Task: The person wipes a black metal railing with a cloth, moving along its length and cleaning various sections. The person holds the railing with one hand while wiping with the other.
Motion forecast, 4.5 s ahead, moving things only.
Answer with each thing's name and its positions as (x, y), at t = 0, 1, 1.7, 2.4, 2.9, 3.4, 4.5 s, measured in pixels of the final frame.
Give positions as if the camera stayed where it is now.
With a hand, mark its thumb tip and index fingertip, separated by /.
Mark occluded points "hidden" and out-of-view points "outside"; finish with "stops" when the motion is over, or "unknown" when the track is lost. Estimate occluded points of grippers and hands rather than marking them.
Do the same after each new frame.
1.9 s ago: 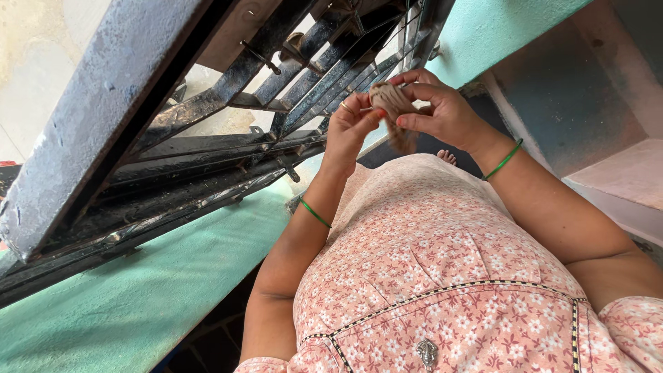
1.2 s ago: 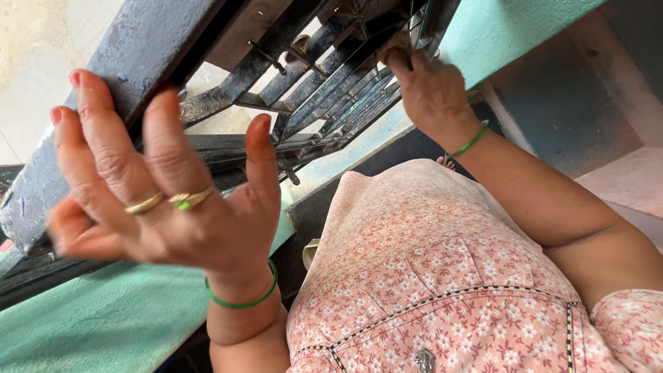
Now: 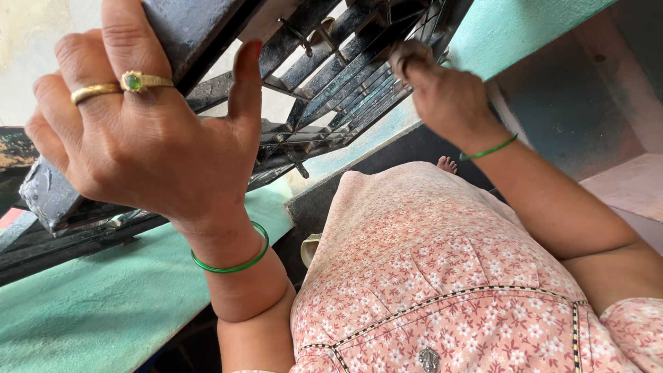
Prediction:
brown cleaning cloth: (408, 55) (388, 76) (349, 114) (388, 62) (404, 80) (376, 87) (390, 25)
left hand: (239, 59)/(125, 5) (231, 57)/(166, 44) (217, 57)/(178, 55) (225, 77)/(159, 24) (227, 76)/(157, 24) (235, 70)/(157, 24) (229, 88)/(161, 27)
right hand: (421, 83)/(412, 77) (399, 92)/(392, 86) (367, 110)/(355, 112) (373, 100)/(378, 83) (409, 81)/(409, 66) (361, 109)/(352, 102) (387, 5)/outside

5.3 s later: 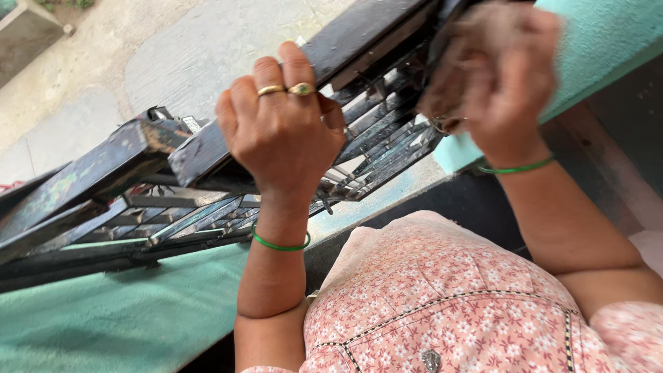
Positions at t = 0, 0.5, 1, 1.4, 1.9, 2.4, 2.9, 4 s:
brown cleaning cloth: (461, 62) (430, 74) (427, 100) (488, 1) (457, 65) outside (426, 22) (485, 64)
left hand: (305, 96)/(284, 46) (317, 70)/(293, 38) (323, 69)/(299, 39) (321, 72)/(298, 43) (318, 71)/(296, 43) (321, 74)/(298, 44) (320, 70)/(298, 41) (302, 78)/(292, 48)
right hand: (478, 51)/(490, 22) (437, 52)/(451, 55) (359, 102)/(340, 87) (499, 9)/outside outside (528, 45)/(528, 33) (443, 43)/(435, 28) (494, 41)/(497, 24)

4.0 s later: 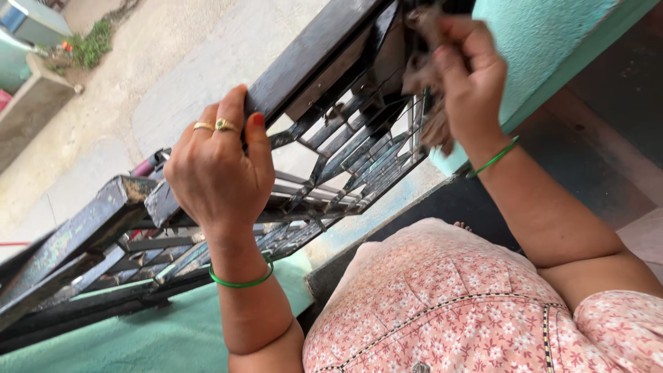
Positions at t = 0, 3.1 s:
brown cleaning cloth: (428, 75) (447, 43)
right hand: (431, 53)/(431, 38) (462, 23)/(447, 14)

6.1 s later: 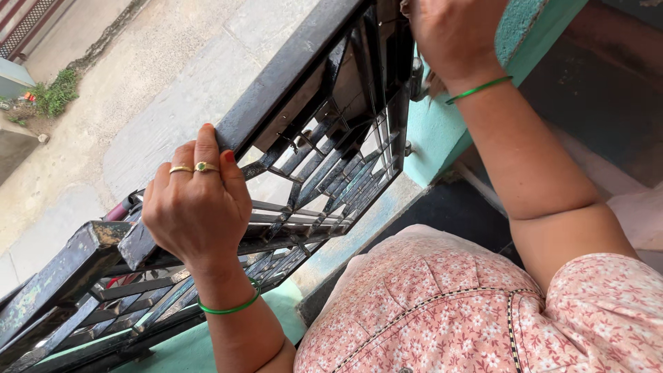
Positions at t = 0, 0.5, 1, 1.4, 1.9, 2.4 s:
brown cleaning cloth: hidden (410, 39) (401, 61) (413, 10) (401, 8) (407, 3)

